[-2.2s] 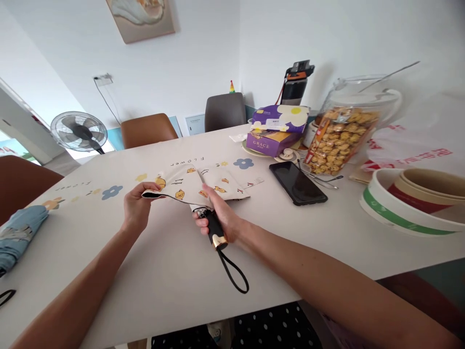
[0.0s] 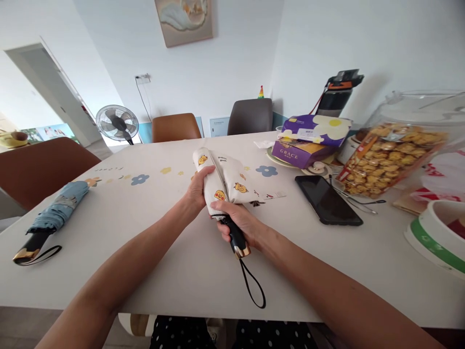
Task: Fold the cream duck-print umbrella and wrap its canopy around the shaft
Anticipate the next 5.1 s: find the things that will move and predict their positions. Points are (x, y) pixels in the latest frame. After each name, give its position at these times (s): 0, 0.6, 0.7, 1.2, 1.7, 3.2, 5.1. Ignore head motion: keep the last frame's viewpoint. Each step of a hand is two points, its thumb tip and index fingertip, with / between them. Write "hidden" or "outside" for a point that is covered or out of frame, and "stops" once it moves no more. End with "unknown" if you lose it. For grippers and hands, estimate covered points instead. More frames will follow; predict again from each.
cream duck-print umbrella: (222, 194) (238, 177) (237, 177) (231, 180) (228, 182) (228, 199) (228, 198)
left hand: (213, 165)/(221, 168) (220, 174)/(223, 181) (225, 178)/(227, 184) (233, 188)/(232, 185) (211, 177)/(209, 173) (222, 172)/(217, 164) unknown
right hand: (212, 202)/(213, 213) (237, 178)/(236, 194) (238, 178)/(237, 194) (235, 181)/(232, 201) (225, 188)/(217, 191) (211, 206)/(215, 211) (213, 203)/(217, 208)

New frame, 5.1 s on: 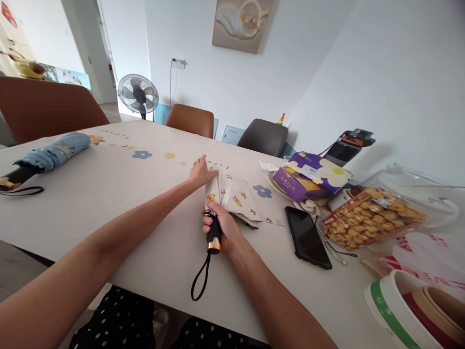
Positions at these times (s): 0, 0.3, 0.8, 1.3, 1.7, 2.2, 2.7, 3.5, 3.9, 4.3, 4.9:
cream duck-print umbrella: (222, 201) (218, 183) (222, 203) (221, 196) (220, 198) (216, 197) (214, 190) (214, 189) (215, 189) (217, 190) (218, 190)
right hand: (206, 200)/(208, 206) (206, 205)/(209, 206) (206, 202)/(208, 207) (204, 201)/(207, 205) (205, 201)/(208, 206) (220, 189)/(212, 203) (213, 194)/(218, 201) (213, 194)/(218, 201) (215, 195)/(218, 202) stops

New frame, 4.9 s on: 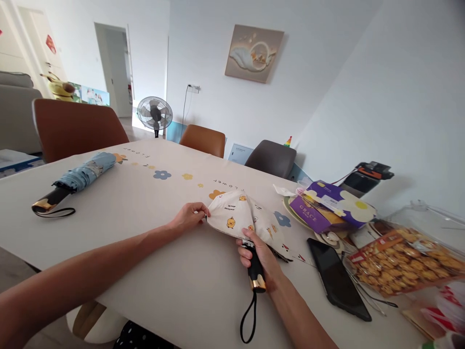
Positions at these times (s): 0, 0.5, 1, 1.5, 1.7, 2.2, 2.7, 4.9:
cream duck-print umbrella: (243, 222) (241, 221) (244, 221) (243, 223) (245, 224) (249, 224) (259, 222) (276, 218)
left hand: (201, 214)/(208, 217) (201, 216)/(208, 217) (200, 216)/(207, 219) (198, 217)/(201, 221) (198, 218)/(202, 224) (221, 209)/(225, 211) (258, 201)/(253, 205) (243, 212)/(242, 210)
right hand: (243, 228)/(245, 237) (242, 228)/(243, 242) (243, 229)/(241, 243) (244, 229)/(241, 244) (244, 229)/(244, 241) (245, 229)/(244, 237) (246, 229)/(246, 239) (258, 225)/(255, 236)

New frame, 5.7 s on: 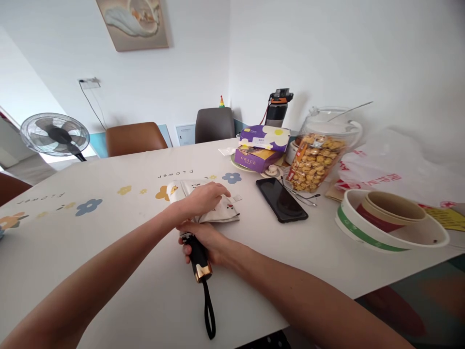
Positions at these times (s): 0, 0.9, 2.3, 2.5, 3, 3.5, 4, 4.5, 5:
cream duck-print umbrella: (190, 194) (188, 209) (188, 204) (191, 204) (190, 209) (190, 203) (183, 205) (191, 212) (191, 204)
left hand: (218, 197)/(229, 199) (144, 202)/(148, 198) (152, 225)/(156, 225) (151, 227)/(156, 227) (177, 187)/(171, 175) (186, 185)/(189, 190) (179, 187)/(188, 189) (174, 188)/(164, 179) (228, 202)/(231, 206)
right hand: (177, 227)/(182, 231) (177, 227)/(180, 231) (186, 213)/(193, 221) (188, 217)/(195, 222) (181, 228)/(188, 233) (182, 233)/(190, 236) (173, 229)/(176, 225) (175, 230)/(180, 234) (177, 232)/(184, 232)

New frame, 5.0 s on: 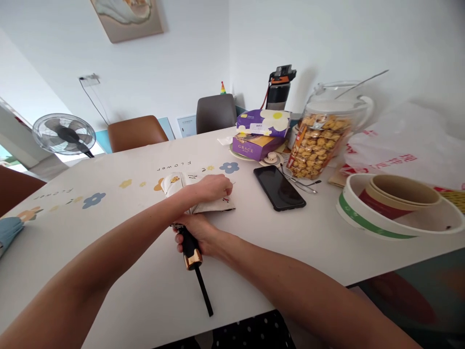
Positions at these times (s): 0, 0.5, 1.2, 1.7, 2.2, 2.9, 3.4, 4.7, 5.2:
cream duck-print umbrella: (185, 194) (189, 204) (182, 202) (179, 201) (175, 201) (178, 202) (185, 196) (184, 204) (180, 198)
left hand: (223, 192)/(228, 196) (218, 179)/(222, 183) (133, 199)/(138, 196) (137, 213)/(136, 217) (130, 202)/(139, 197) (160, 189)/(158, 176) (177, 184)/(180, 190) (170, 185)/(165, 175) (214, 211)/(227, 195)
right hand: (170, 220)/(177, 221) (170, 222)/(174, 223) (166, 220)/(172, 221) (184, 192)/(180, 215) (171, 216)/(181, 221) (172, 214)/(178, 222) (173, 212)/(179, 218) (170, 215)/(174, 220) (181, 213)/(174, 219)

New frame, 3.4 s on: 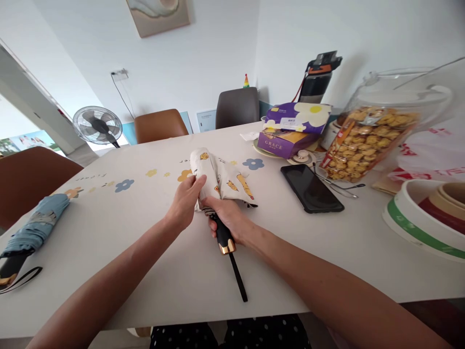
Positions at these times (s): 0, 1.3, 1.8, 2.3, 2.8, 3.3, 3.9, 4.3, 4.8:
cream duck-print umbrella: (214, 188) (211, 196) (207, 190) (206, 190) (204, 192) (196, 196) (186, 194) (188, 181) (179, 194)
left hand: (207, 176)/(208, 182) (198, 176)/(193, 166) (241, 206)/(254, 192) (233, 184)/(245, 184) (191, 179)/(189, 165) (171, 198)/(170, 189) (172, 211)/(175, 203) (162, 203)/(170, 217) (121, 165)/(140, 175)
right hand: (202, 203)/(207, 209) (198, 205)/(201, 211) (207, 205)/(201, 210) (203, 205)/(202, 209) (195, 207)/(201, 212) (196, 200)/(201, 213) (190, 217)/(201, 224) (204, 191)/(204, 227) (195, 220)/(208, 241)

